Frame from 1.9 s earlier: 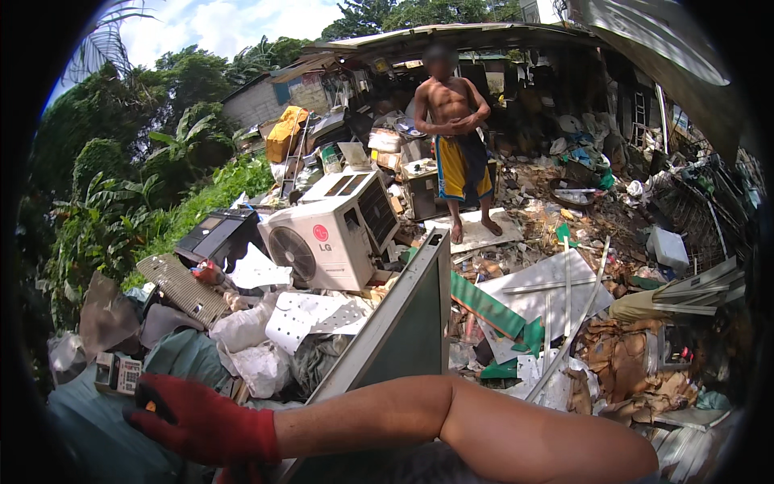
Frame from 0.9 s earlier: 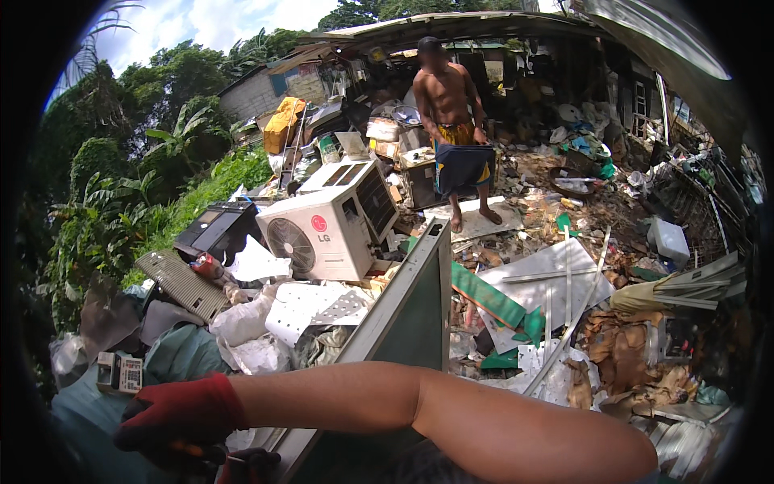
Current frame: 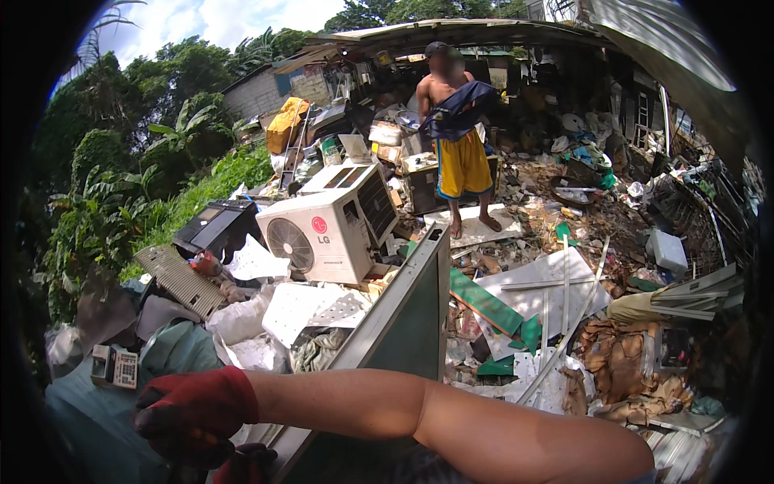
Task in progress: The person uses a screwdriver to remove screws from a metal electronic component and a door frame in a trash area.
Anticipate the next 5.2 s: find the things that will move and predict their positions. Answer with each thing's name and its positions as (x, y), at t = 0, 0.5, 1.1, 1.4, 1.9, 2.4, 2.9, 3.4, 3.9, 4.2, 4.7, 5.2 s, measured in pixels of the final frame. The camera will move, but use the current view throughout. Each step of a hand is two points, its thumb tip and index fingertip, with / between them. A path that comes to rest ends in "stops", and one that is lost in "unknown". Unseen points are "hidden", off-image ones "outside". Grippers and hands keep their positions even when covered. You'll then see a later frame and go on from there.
black and orange screwdriver: (208, 443) (218, 456) (201, 450) (179, 448) (144, 441) (152, 445) (181, 454) (211, 460) (213, 455) (214, 455) (214, 458) (216, 437)
left hand: (261, 464)/(256, 451) (251, 469)/(247, 459) (251, 468)/(252, 457) (252, 469)/(251, 458) (261, 471)/(254, 460) (255, 471)/(245, 458) (255, 464)/(258, 458) (266, 469)/(262, 463) (264, 468)/(260, 461) (267, 474)/(267, 465) (268, 472)/(264, 465) (262, 466)/(259, 456)
right hand: (139, 428)/(168, 441) (125, 426)/(152, 449) (120, 436)/(144, 455) (165, 459)/(159, 418) (128, 453)/(135, 443) (138, 477)/(138, 448) (162, 463)/(164, 419) (181, 466)/(178, 436) (181, 454)/(191, 427) (199, 465)/(190, 448) (193, 458)/(193, 435) (191, 431)/(188, 414)

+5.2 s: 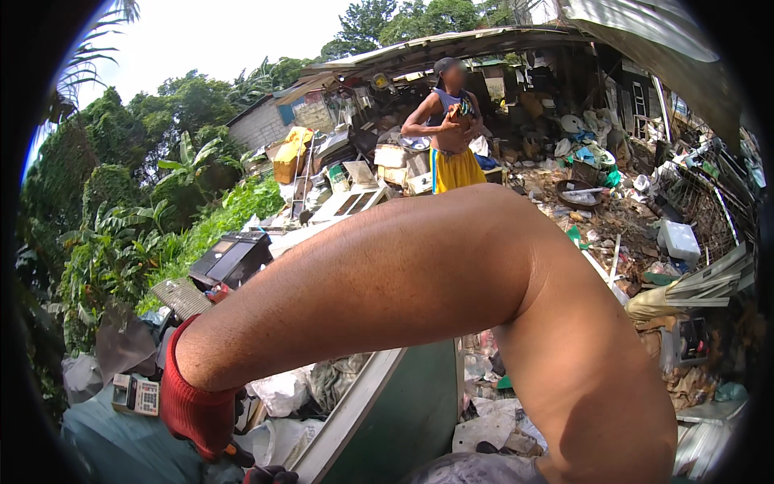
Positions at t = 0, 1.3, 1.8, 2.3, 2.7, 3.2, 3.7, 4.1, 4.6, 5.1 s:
black and orange screwdriver: (237, 455) (233, 472) (229, 474) (237, 474) (236, 473) (233, 474) (229, 474) (229, 480) hidden hidden
left hand: (281, 482)/(279, 473) outside/(283, 478) outside/(284, 478) outside/(284, 477) outside/(284, 476) outside/(283, 477) outside/(280, 476) outside/(279, 482) outside/(277, 482) (268, 473)/(264, 461)
right hand: (213, 450)/(210, 434) (217, 470)/(209, 469) (218, 464)/(210, 463) (219, 483)/(219, 474) (219, 466)/(214, 451) (219, 477)/(206, 462) (210, 467)/(195, 452) (221, 462)/(208, 451) outside (380, 451)/(355, 420)

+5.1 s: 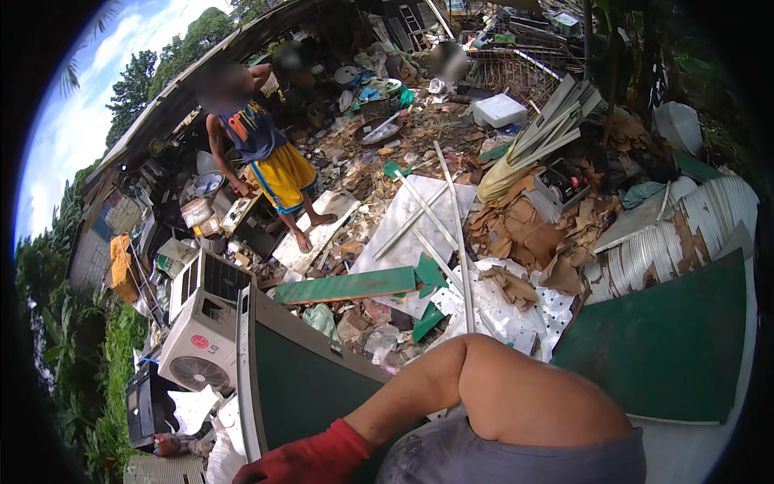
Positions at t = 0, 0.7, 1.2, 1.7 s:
right hand: outside (580, 300)/(590, 296) (551, 300)/(552, 293) outside

